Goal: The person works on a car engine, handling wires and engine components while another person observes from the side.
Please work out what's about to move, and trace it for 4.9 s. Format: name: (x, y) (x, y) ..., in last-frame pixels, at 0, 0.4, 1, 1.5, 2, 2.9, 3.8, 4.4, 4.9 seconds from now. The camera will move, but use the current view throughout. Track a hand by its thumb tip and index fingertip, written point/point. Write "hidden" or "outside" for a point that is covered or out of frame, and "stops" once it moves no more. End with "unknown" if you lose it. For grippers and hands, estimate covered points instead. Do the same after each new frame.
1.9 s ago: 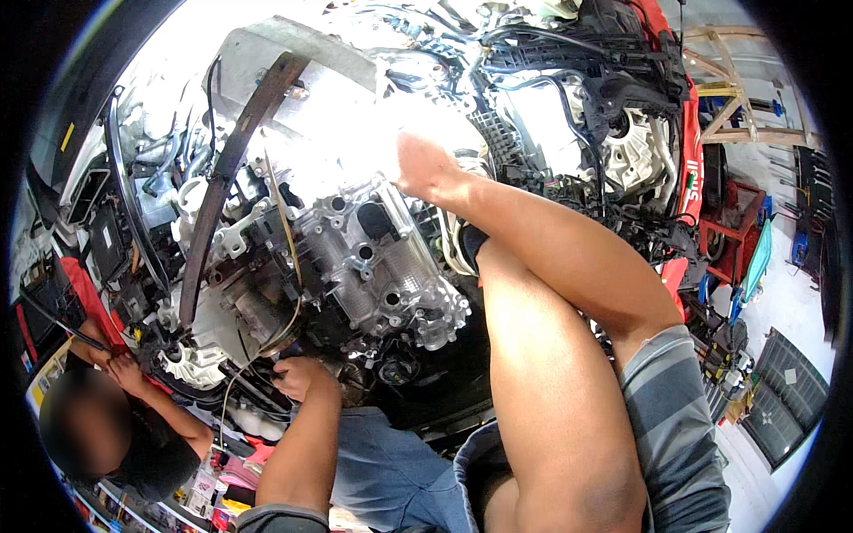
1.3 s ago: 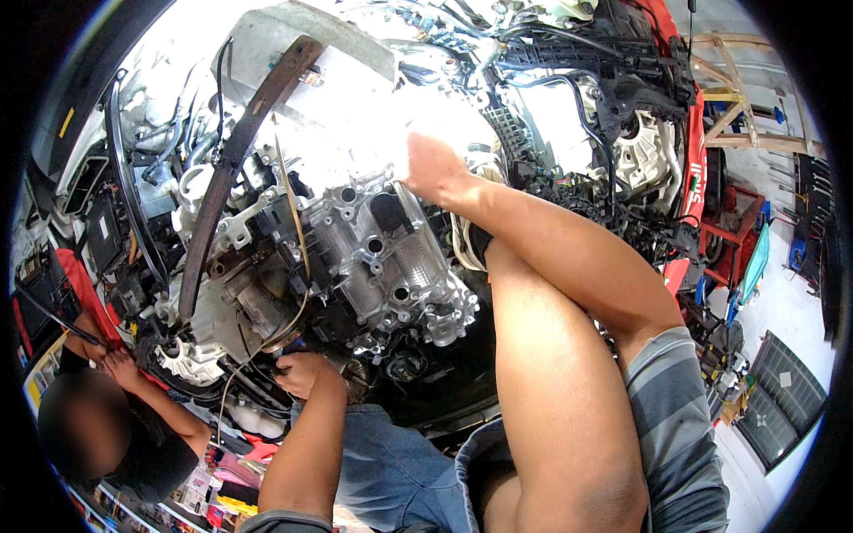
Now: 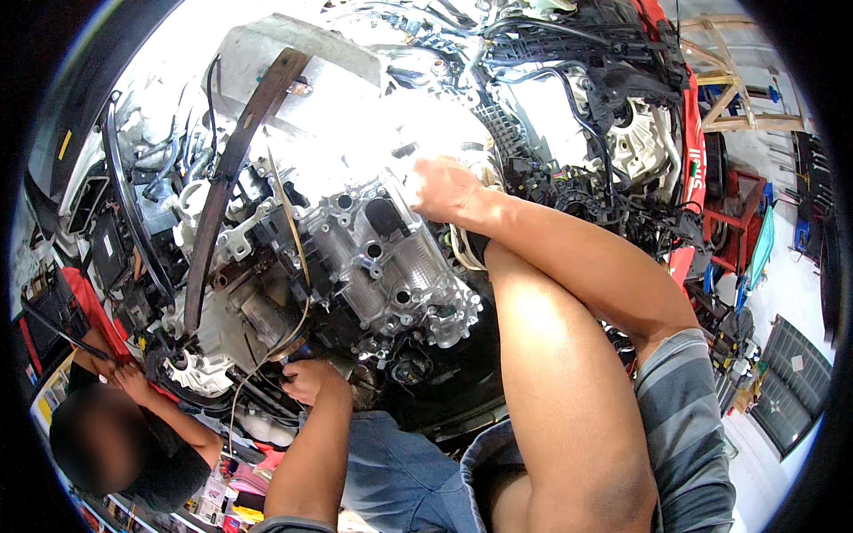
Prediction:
thin dark metal scraper blade: (400, 175) (408, 173) (413, 165) (415, 178) (415, 184) (415, 195) (423, 206) (427, 212) (429, 213)
right hand: (403, 188)/(411, 187) (415, 191)/(422, 191) (434, 174)/(427, 168) (432, 199)/(434, 197) (431, 202)/(433, 198) (431, 211)/(434, 212) (438, 222)/(439, 220) (445, 232)/(450, 223) (454, 240)/(460, 229)

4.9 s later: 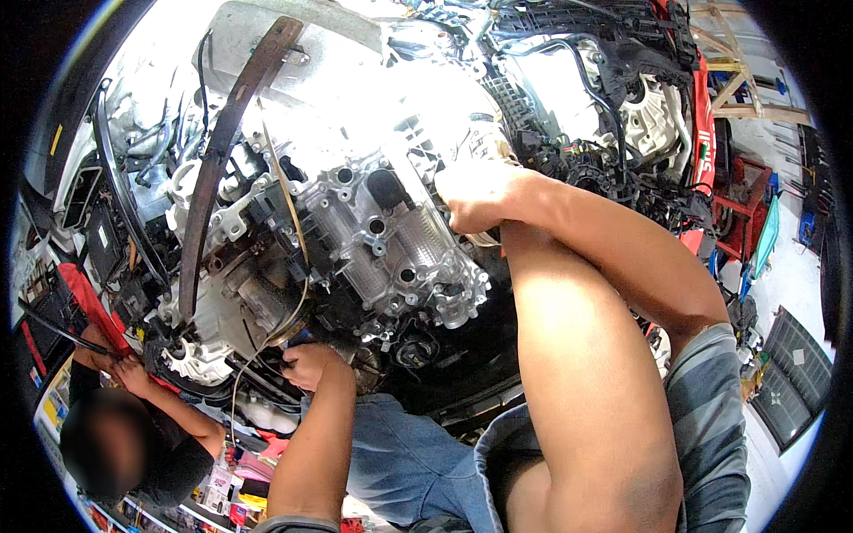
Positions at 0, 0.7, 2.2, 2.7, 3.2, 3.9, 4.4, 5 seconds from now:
thin dark metal scraper blade: (435, 187) hidden hidden (413, 134) (423, 151) (426, 158) (426, 168) (434, 180)
right hand: (462, 215)/(467, 204) (462, 225)/(464, 223) (464, 225)/(464, 212) (435, 164)/(434, 157) (433, 176)/(438, 173) (440, 188)/(442, 181) (444, 191)/(449, 187) (459, 210)/(461, 203)

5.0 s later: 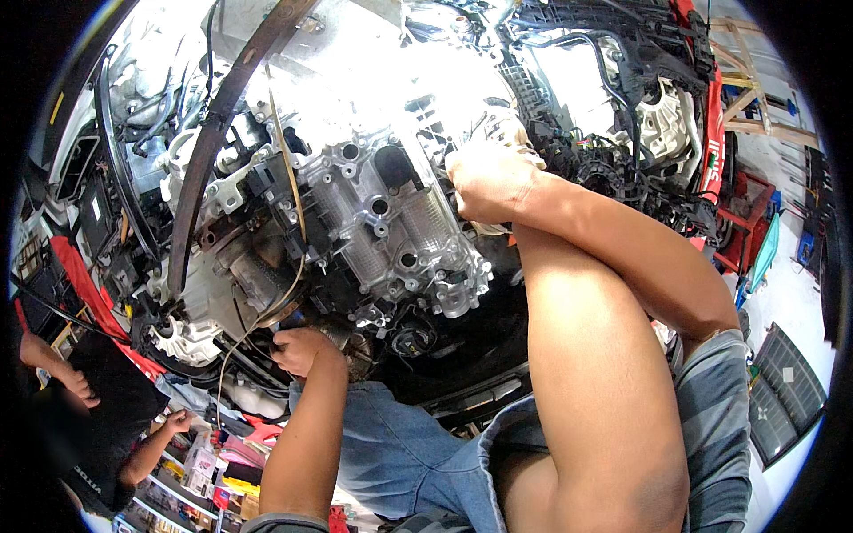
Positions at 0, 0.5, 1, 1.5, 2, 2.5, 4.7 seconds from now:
thin dark metal scraper blade: (443, 163) (443, 177) (450, 173) (459, 169) (350, 274) (241, 343) (248, 327)
right hand: (467, 195)/(469, 188) (475, 216)/(470, 204) (485, 231)/(480, 221) (497, 192)/(492, 175) (443, 201)/(432, 186) (429, 132)/(432, 133) (706, 123)/(683, 128)

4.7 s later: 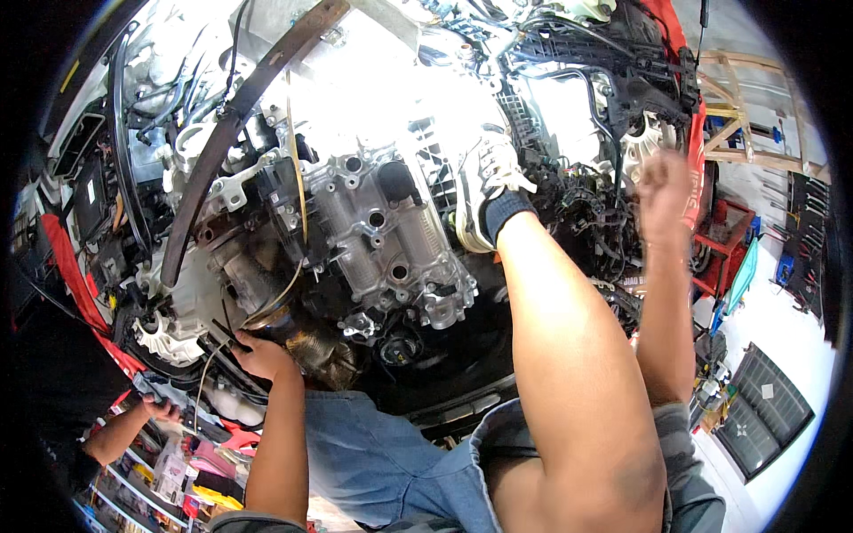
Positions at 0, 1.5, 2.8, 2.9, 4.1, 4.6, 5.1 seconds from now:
thin dark metal scraper blade: (229, 334) (228, 339) (244, 312) (232, 319) (240, 315) (243, 314) (490, 404)
left hand: (235, 331)/(235, 342) (232, 335)/(232, 347) (242, 309)/(251, 314) (227, 314)/(235, 318) (238, 308)/(241, 315) (237, 312)/(244, 318) (493, 405)/(500, 389)
right hand: (675, 152)/(654, 157) (399, 150)/(402, 136) (637, 475)/(648, 464) (683, 455)/(692, 439) (701, 418)/(709, 395) (669, 490)/(682, 473) (490, 457)/(496, 426)

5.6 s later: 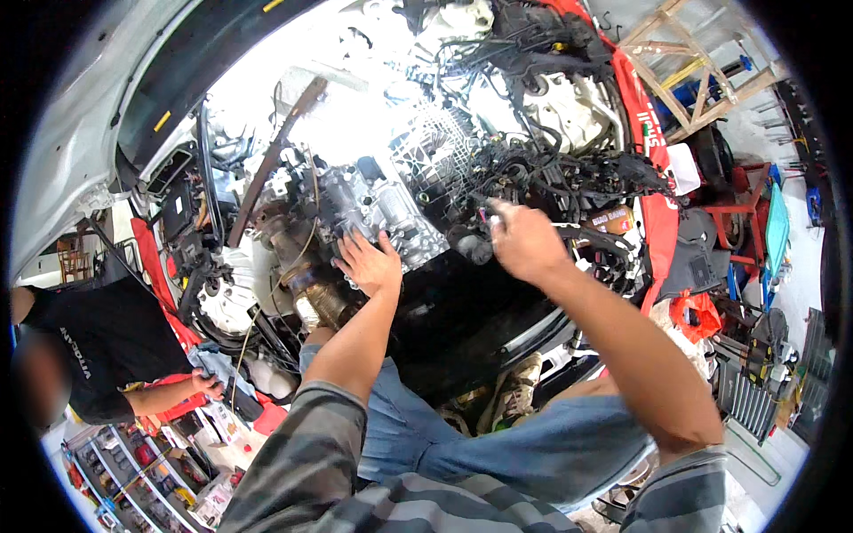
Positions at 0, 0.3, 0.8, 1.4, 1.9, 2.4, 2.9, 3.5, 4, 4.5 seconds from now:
thin dark metal scraper blade: (485, 205) (437, 221) (435, 218) (433, 215) (426, 199) (416, 188) (404, 170) (412, 184) (425, 206) (438, 225)
left hand: (379, 235)/(353, 229) (383, 247)/(370, 236) (384, 249)/(375, 239) stops
right hand: (500, 222)/(495, 204) (449, 239)/(444, 221) (448, 237)/(442, 221) (442, 225)/(440, 213) (429, 205)/(430, 196) (418, 197)/(419, 186) (410, 182)/(409, 170) (415, 194)/(416, 185) (430, 219)/(430, 208) (446, 237)/(445, 226)

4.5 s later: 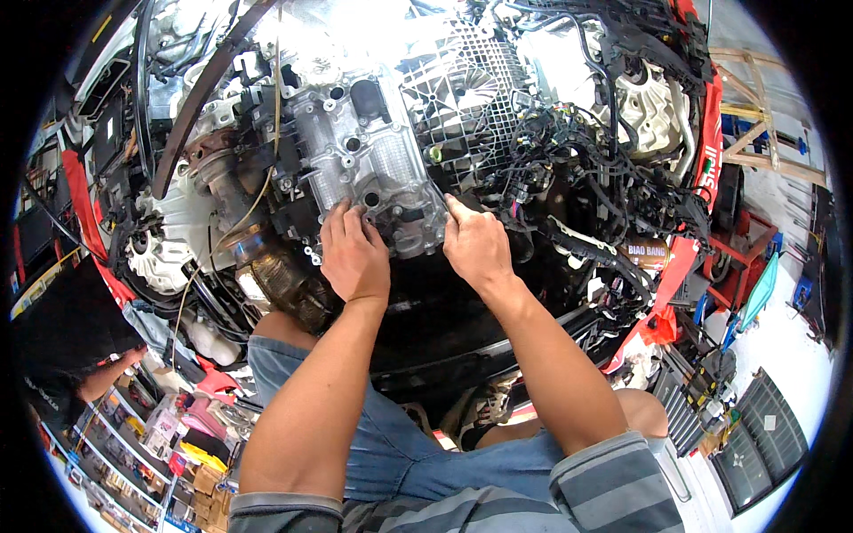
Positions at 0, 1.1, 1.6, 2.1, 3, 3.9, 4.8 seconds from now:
thin dark metal scraper blade: (443, 197) (470, 159) hidden hidden hidden (457, 123) (483, 192)
right hand: (451, 217)/(450, 198) (479, 194)/(468, 176) (414, 127)/(418, 122) (411, 117)/(415, 114) (423, 110)/(426, 117) (449, 143)/(458, 146) (476, 233)/(485, 233)

